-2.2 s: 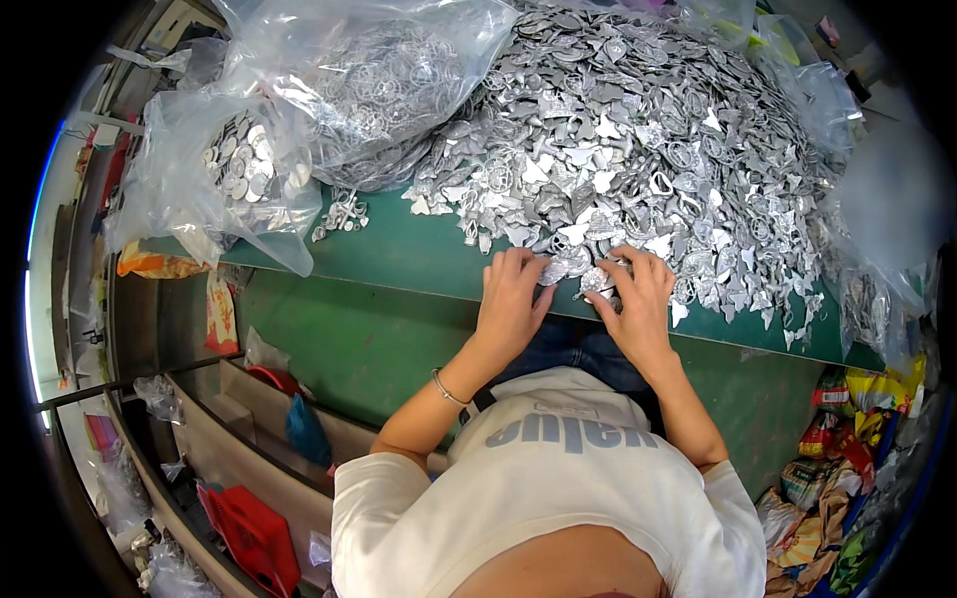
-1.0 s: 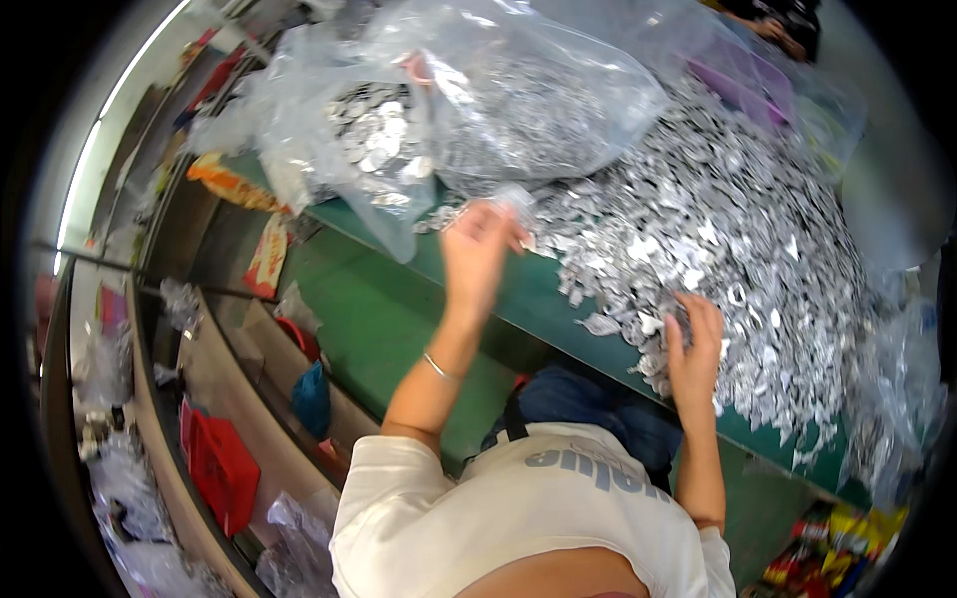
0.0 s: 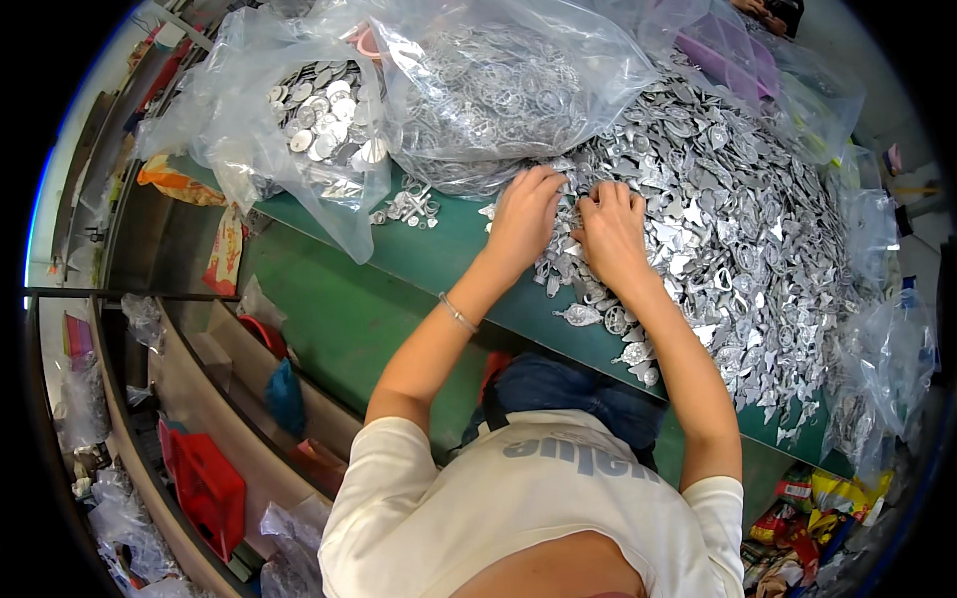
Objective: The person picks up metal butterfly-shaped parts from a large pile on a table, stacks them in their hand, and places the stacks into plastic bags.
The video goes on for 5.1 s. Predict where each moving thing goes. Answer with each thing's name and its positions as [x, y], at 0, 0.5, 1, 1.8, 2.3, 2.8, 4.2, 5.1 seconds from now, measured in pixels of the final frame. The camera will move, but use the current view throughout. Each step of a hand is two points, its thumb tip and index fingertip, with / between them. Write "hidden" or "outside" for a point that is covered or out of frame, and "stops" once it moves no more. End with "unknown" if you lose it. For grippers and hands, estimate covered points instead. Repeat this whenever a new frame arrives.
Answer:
bunch of openwork metal rings: hidden hidden hidden hidden hidden hidden [733, 197] [756, 218]
left hand: [562, 202]/[566, 181] [575, 192]/[573, 181] [511, 220]/[501, 199] [510, 247]/[506, 225] [534, 264]/[529, 242] [628, 288]/[642, 257] [749, 176]/[747, 190] [773, 211]/[772, 213]
right hand: [581, 233]/[584, 206] [706, 203]/[701, 203] [589, 208]/[585, 196] [612, 219]/[606, 212] [638, 319]/[621, 300] [678, 300]/[693, 271] [773, 259]/[778, 258] [770, 285]/[768, 269]

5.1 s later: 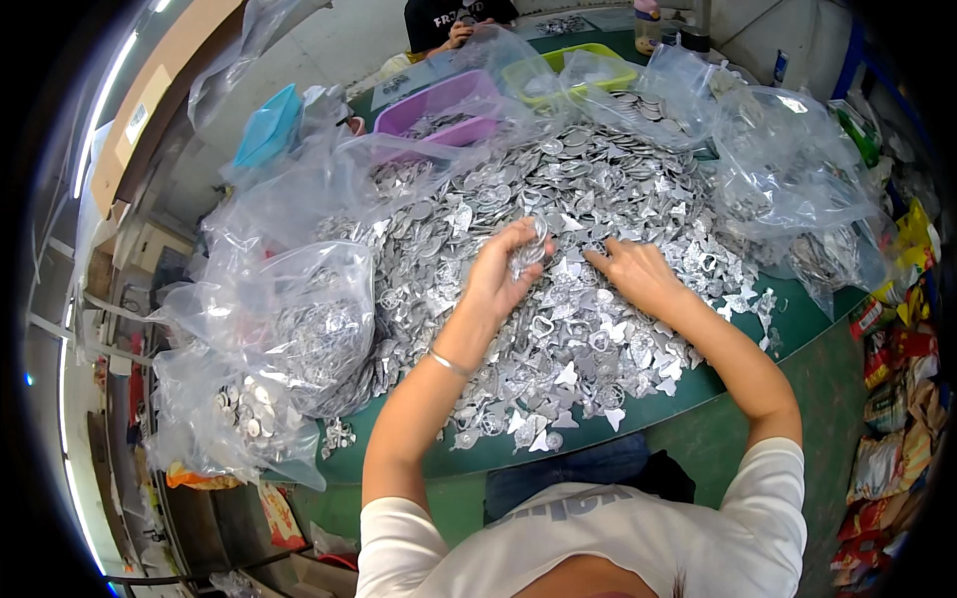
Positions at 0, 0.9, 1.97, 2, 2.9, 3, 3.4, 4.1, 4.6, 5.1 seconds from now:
bunch of openwork metal rings: [528, 250] [543, 342] [566, 378] [566, 377] [584, 375] [584, 374] [589, 387] [582, 394] [599, 369] [591, 370]
left hand: [533, 228]/[540, 227] [544, 325]/[559, 301] [555, 337]/[594, 330] [558, 337]/[594, 329] [578, 352]/[585, 338] [579, 352]/[585, 338] [585, 366]/[591, 345] [578, 375]/[586, 351] [582, 339]/[602, 325] [582, 348]/[592, 330]
right hand: [615, 265]/[602, 255] [582, 238]/[583, 233] [569, 384]/[570, 356] [569, 387]/[570, 356] [647, 328]/[656, 303] [650, 333]/[658, 308] [659, 293]/[666, 274] [649, 266]/[657, 255] [610, 335]/[607, 315] [655, 256]/[661, 252]

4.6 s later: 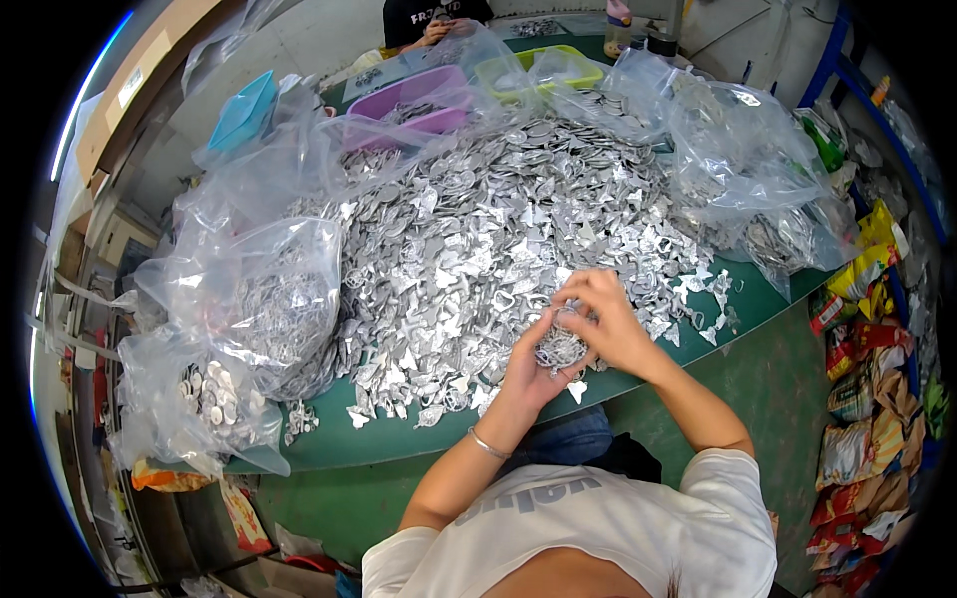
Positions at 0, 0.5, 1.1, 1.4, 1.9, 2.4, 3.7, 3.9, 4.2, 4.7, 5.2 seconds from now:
bunch of openwork metal rings: [561, 342] [553, 343] [568, 345] [564, 336] [591, 314] [584, 314] [585, 325] stops
small stack of metal discs: hidden hidden hidden hidden hidden hidden [575, 210] [575, 210] [580, 216] [601, 217] [634, 213]
left hand: [544, 312]/[563, 300] [544, 322]/[553, 306] [551, 318]/[570, 304] [553, 305]/[571, 296] [584, 284]/[601, 279] [567, 286]/[588, 277] [566, 297]/[598, 292] [570, 297]/[600, 292] stops
right hand: [571, 308]/[567, 289] [614, 238]/[619, 235] [586, 228]/[583, 205] [611, 255]/[611, 235] [625, 245]/[621, 233] [613, 223]/[615, 214] [569, 255]/[563, 232] [595, 248]/[592, 239] [587, 215]/[589, 206] [594, 222]/[600, 211] [631, 196]/[624, 202]

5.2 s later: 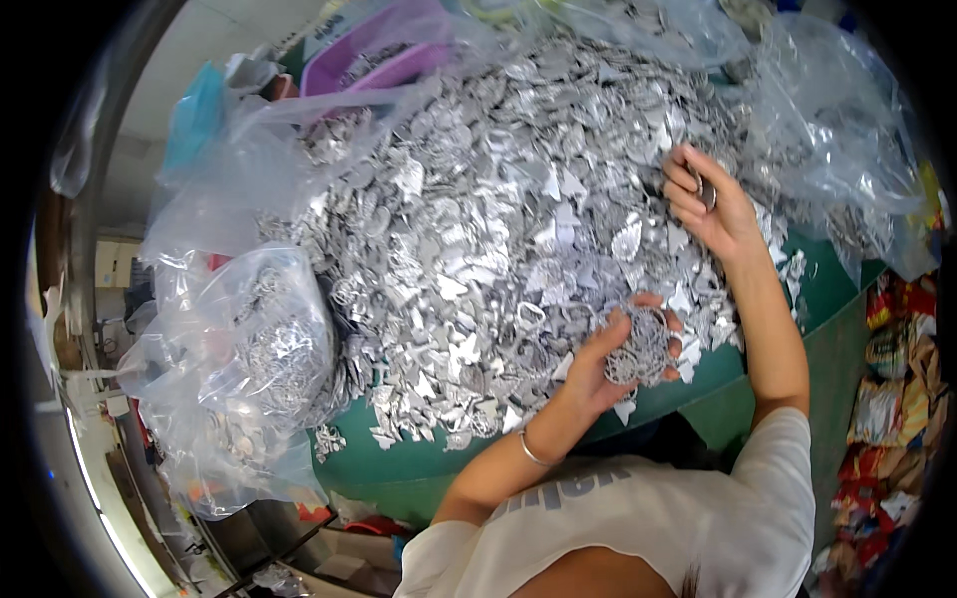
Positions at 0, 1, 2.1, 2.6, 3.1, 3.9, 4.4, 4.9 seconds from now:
bunch of openwork metal rings: [640, 345] hidden [638, 348] [639, 345] [639, 348] [639, 353] [623, 403] [608, 410]
small stack of metal discs: [701, 188] [659, 172] [629, 243] [643, 236] [646, 236] [638, 222] [614, 217] [648, 219]
right hand: [693, 156]/[684, 164] [666, 159]/[659, 166] [620, 264]/[633, 226] [622, 258]/[644, 236] [626, 240]/[640, 235] [616, 225]/[630, 223] [600, 223]/[610, 221] [624, 240]/[631, 231]

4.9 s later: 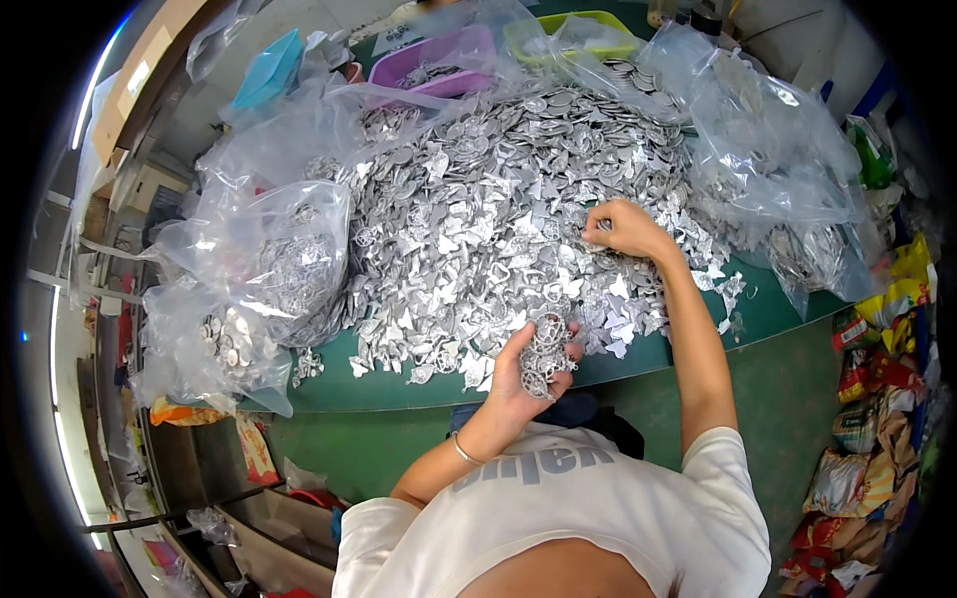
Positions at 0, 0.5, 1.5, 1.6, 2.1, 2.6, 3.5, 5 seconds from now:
bunch of openwork metal rings: [544, 356] [607, 333] [607, 375] [607, 375] [610, 377] [611, 377] [618, 373] [618, 374]
small stack of metal discs: [604, 226] [594, 198] [617, 173] [613, 160] [598, 165] [580, 149] [583, 114] [597, 137]
left hand: [528, 321]/[553, 313] [604, 301]/[636, 302] [626, 371]/[649, 384] [626, 368]/[648, 385] [628, 368]/[651, 380] stops
right hand: [584, 240]/[592, 236] [590, 204]/[584, 194] [600, 168]/[602, 165] [594, 162]/[594, 151] [580, 162]/[586, 158] [579, 149]/[584, 156] [575, 116]/[571, 104] [582, 140]/[589, 135]

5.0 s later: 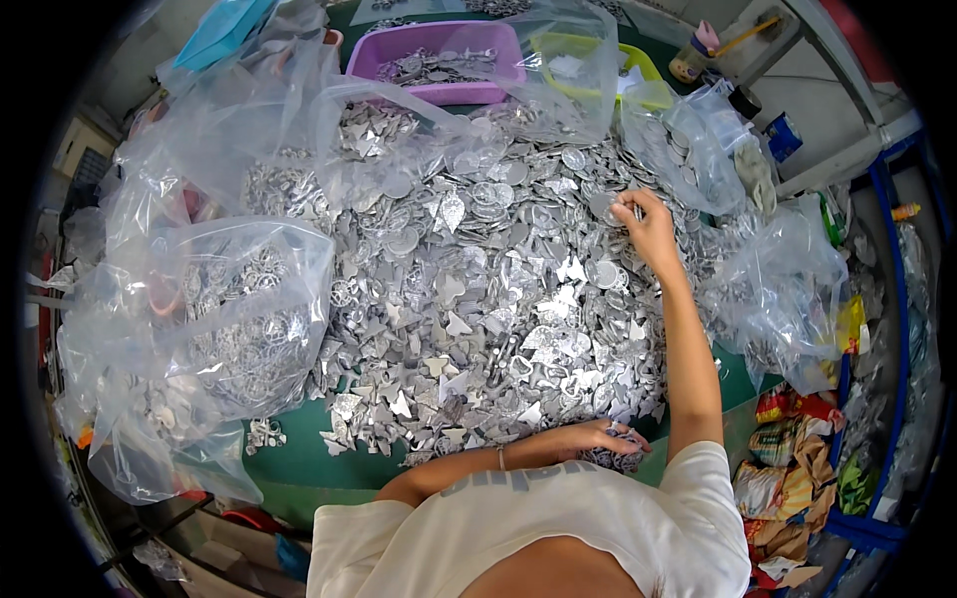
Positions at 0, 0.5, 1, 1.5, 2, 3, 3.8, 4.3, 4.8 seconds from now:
bunch of openwork metal rings: [615, 451] [616, 450] [611, 453] [615, 436] [604, 438] [594, 463] [589, 461] stops
small stack of metal discs: [628, 211] [586, 164] [625, 280] [669, 339] [693, 388] [680, 306] [685, 304] [689, 302] [686, 362]
left hand: [636, 451]/[645, 450] [634, 454]/[646, 452] [636, 445]/[647, 448] [626, 408]/[649, 415] [603, 409]/[625, 404] [587, 440]/[613, 435] stops
right hand: [612, 210]/[618, 205] [575, 164]/[587, 154] [619, 271]/[622, 260] [683, 311]/[665, 299] [698, 361]/[695, 345] [673, 304]/[679, 308] [670, 279]/[685, 278] [680, 294]/[688, 301] [689, 333]/[684, 337]

